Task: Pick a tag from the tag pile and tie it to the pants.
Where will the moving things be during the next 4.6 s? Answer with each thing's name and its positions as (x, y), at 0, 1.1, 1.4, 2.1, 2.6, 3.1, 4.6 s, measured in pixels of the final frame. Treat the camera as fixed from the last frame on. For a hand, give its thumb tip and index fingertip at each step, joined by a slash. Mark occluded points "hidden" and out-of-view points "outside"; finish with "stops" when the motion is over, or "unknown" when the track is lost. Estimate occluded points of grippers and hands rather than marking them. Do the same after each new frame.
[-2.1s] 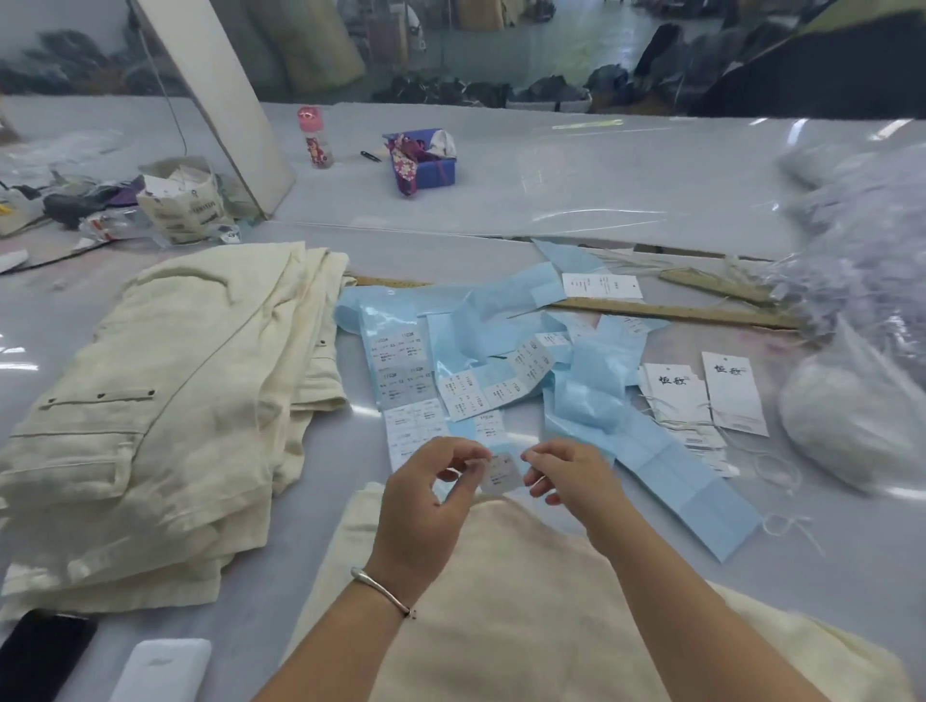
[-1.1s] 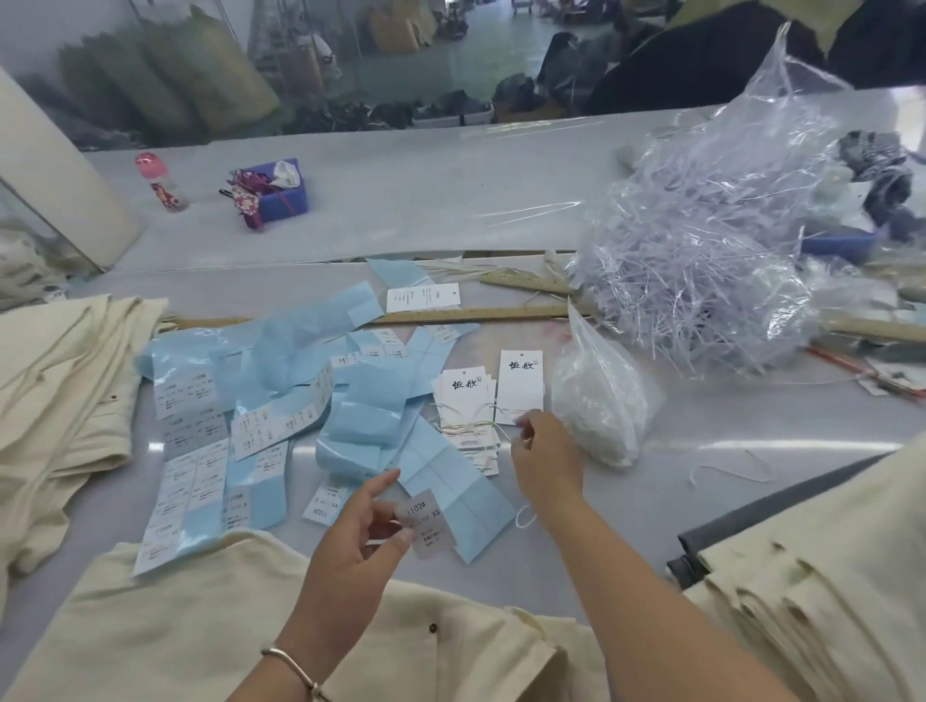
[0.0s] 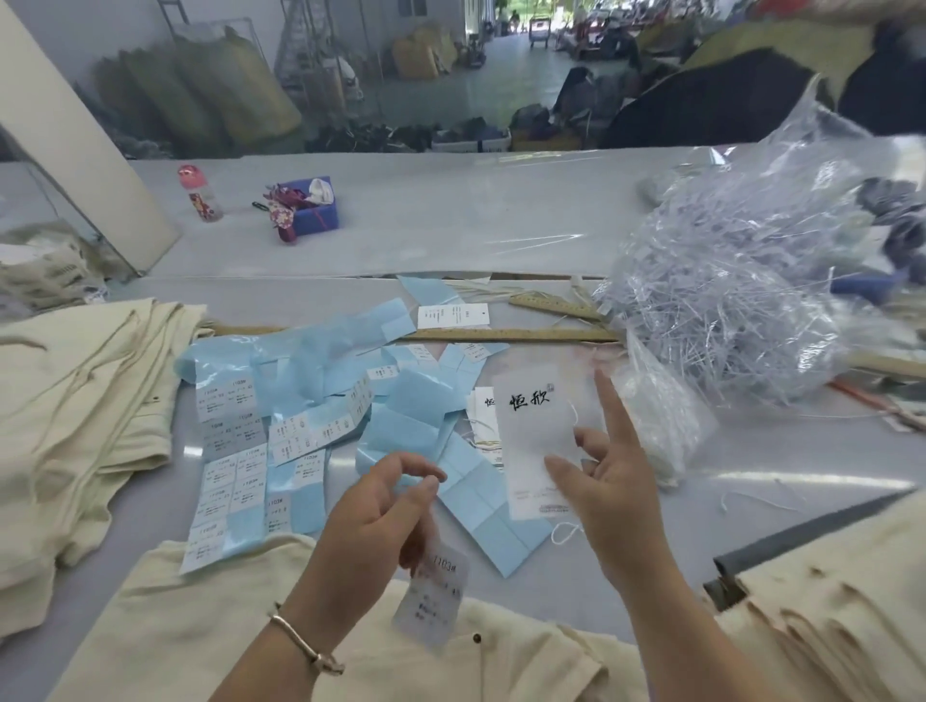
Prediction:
white branded hang tag: (538, 441) outside outside outside outside outside outside
small white size sticker: (433, 595) outside outside outside outside outside outside
left hand: (425, 480)/(439, 482) outside outside outside outside outside outside
right hand: (552, 458)/(598, 368) outside outside outside outside outside outside

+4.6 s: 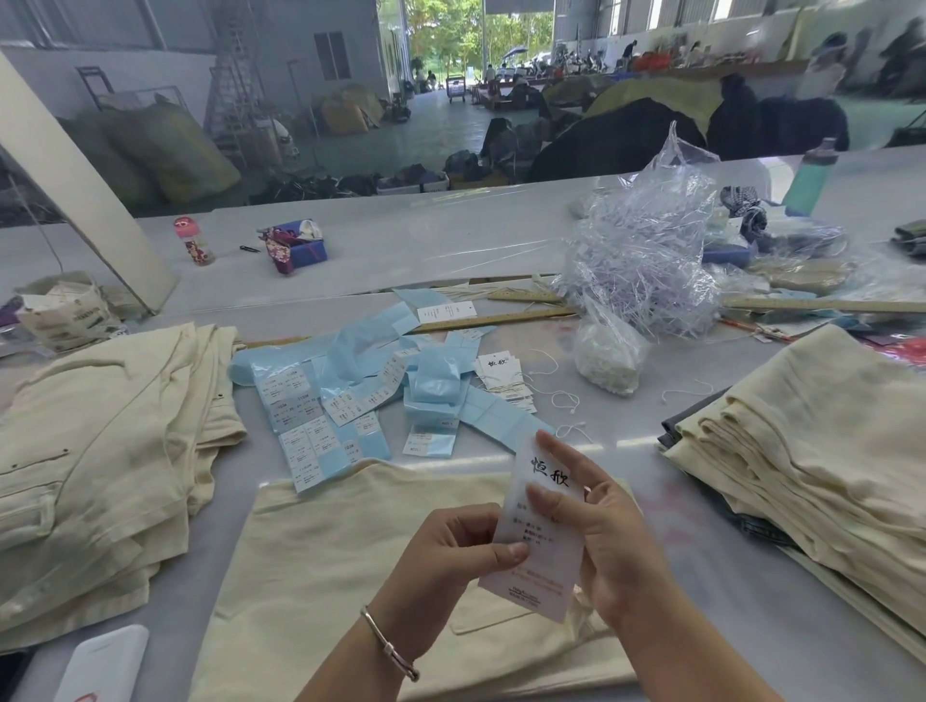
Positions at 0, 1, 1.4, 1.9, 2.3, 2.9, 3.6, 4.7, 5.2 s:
white branded hang tag: (541, 528) (493, 478) (496, 474) (497, 475) (505, 538) (510, 594) (597, 593) (688, 532) (688, 532)
small white size sticker: (541, 527) (491, 474) (495, 469) (495, 469) (505, 544) (509, 597) hidden hidden hidden
white tag string: (572, 431) (572, 431) (569, 426) (571, 397) (536, 444) (524, 511) (571, 521) (593, 580) (606, 559)
beige pants: (427, 586) (427, 586) (427, 586) (427, 586) (427, 586) (427, 586) (427, 586) (433, 582) (438, 565)
left hand: (526, 546)/(538, 524) (507, 460)/(491, 461) (506, 457)/(491, 456) (508, 459)/(483, 437) (504, 467)/(502, 494) (524, 517)/(533, 504) (558, 513)/(558, 520) (602, 583)/(581, 580) (599, 566)/(603, 565)
right hand: (525, 497)/(532, 437) (600, 432)/(598, 427) (584, 430)/(591, 437) (579, 408)/(564, 399) (539, 435)/(540, 455) (519, 504)/(537, 534) (580, 516)/(576, 487) (598, 575)/(595, 577) (615, 595)/(631, 589)

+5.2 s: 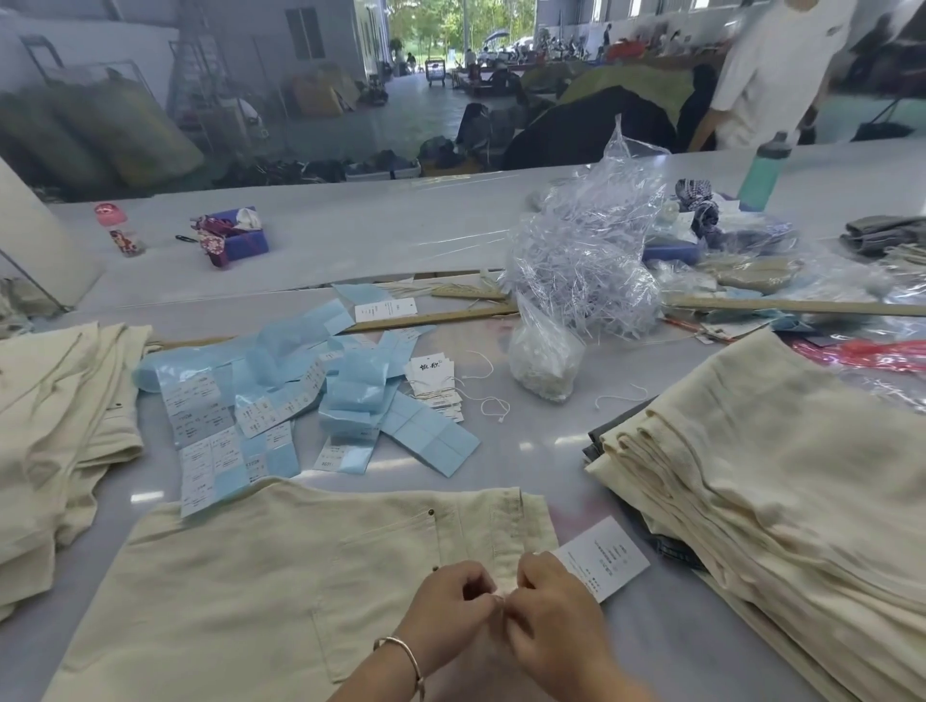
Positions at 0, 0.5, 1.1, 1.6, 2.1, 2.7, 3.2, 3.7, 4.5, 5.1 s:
white branded hang tag: (596, 562) (596, 562) (590, 573) (612, 560) (612, 589) (577, 622) (583, 626) (591, 631) (584, 621) (600, 674)
white tag string: (501, 595) (483, 593) (494, 578) (515, 586) (537, 595) (545, 565) (546, 562) (547, 578) hidden hidden
beige pants: (326, 601) (329, 611) (349, 601) (349, 601) (349, 601) (349, 601) (349, 601) (349, 601) (307, 623) (307, 677)
left hand: (496, 600)/(495, 603) (484, 592)/(493, 592) (470, 541)/(473, 547) (516, 542)/(516, 534) (521, 559)/(522, 570) (532, 559)/(537, 563) (536, 557)/(537, 561) (545, 571)/(531, 573) (263, 622)/(267, 623) outside/(157, 668)
right hand: (510, 633)/(523, 629) (498, 577)/(502, 607) (584, 584)/(550, 543) (576, 582)/(575, 577) (539, 600)/(538, 597) (547, 564)/(546, 568) (548, 562)/(545, 562) (546, 573)/(550, 576) (384, 539)/(384, 493) (367, 612)/(400, 560)

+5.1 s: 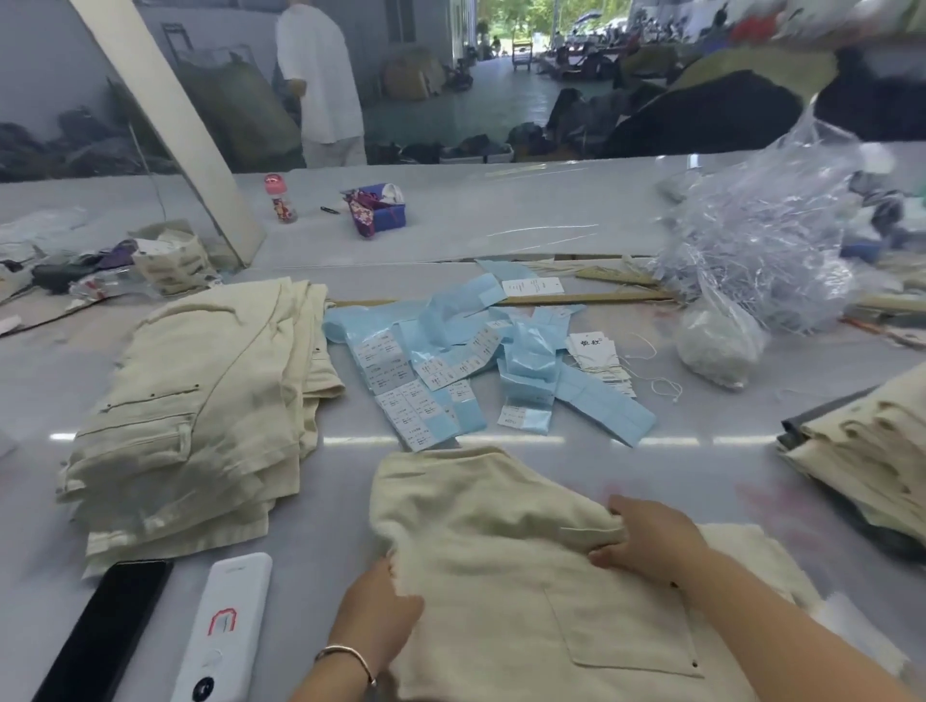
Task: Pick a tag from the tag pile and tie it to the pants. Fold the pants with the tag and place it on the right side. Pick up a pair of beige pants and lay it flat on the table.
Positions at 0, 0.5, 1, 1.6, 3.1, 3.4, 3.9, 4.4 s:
white branded hang tag: (859, 637) outside outside hidden hidden hidden hidden hidden
beige pants: (557, 593) outside outside outside hidden hidden hidden hidden
beige pants: (188, 384) hidden hidden hidden (204, 398) (195, 390) (222, 398) (234, 396)
left hand: (418, 599)/(405, 568) (772, 542)/(750, 510) outside outside (148, 401)/(154, 381) (178, 356)/(169, 376) (149, 387)/(109, 409) (149, 356)/(123, 362)
right hand: (586, 552)/(604, 512) outside outside outside (279, 416)/(285, 407) (256, 386)/(272, 391) (237, 378)/(245, 370) (259, 381)/(267, 380)

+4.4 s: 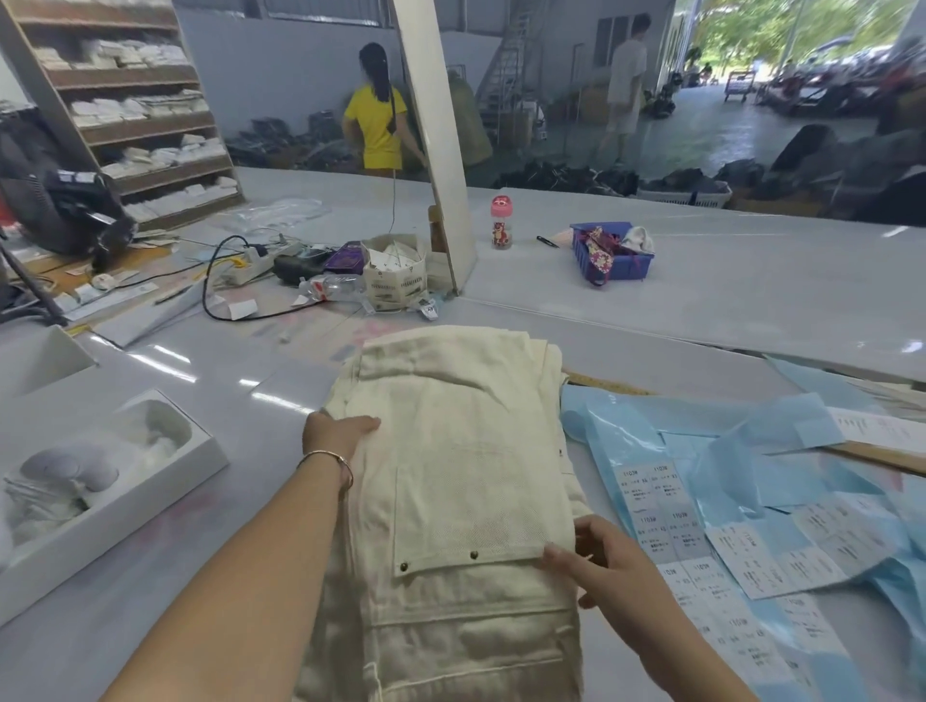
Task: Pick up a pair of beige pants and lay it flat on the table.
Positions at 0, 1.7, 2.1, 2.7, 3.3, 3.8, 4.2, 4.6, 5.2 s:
beige pants: (463, 499) hidden hidden hidden hidden hidden hidden outside outside

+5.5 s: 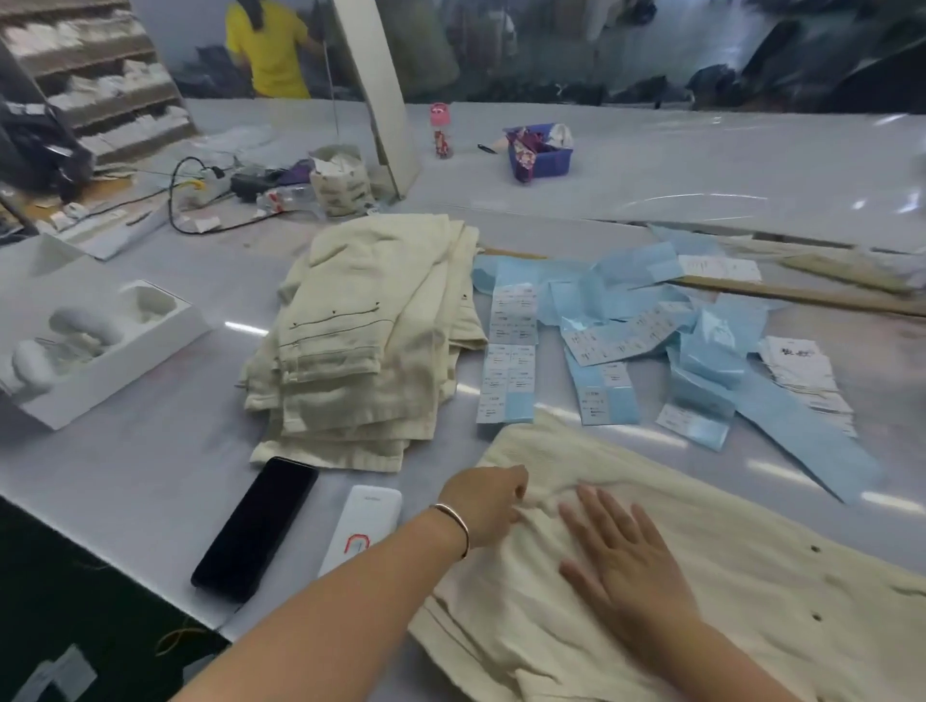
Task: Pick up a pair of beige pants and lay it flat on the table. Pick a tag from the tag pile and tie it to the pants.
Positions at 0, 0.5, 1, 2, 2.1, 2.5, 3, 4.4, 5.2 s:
beige pants: (666, 579) (676, 595) (684, 614) (689, 624) (689, 628) (706, 637) (714, 637) (681, 543) (681, 543)
left hand: (518, 504)/(517, 489) (520, 418)/(510, 384) (522, 423)/(514, 392) (902, 675)/outside (887, 669)/(920, 660) (889, 642)/outside (902, 654)/(899, 661) (588, 394)/(566, 364) (593, 379)/(580, 367)
right hand: (566, 556)/(569, 511) (567, 562)/(573, 519) (585, 547)/(584, 505) outside outside outside (916, 675)/(918, 648) (623, 412)/(619, 392) (593, 388)/(602, 367)

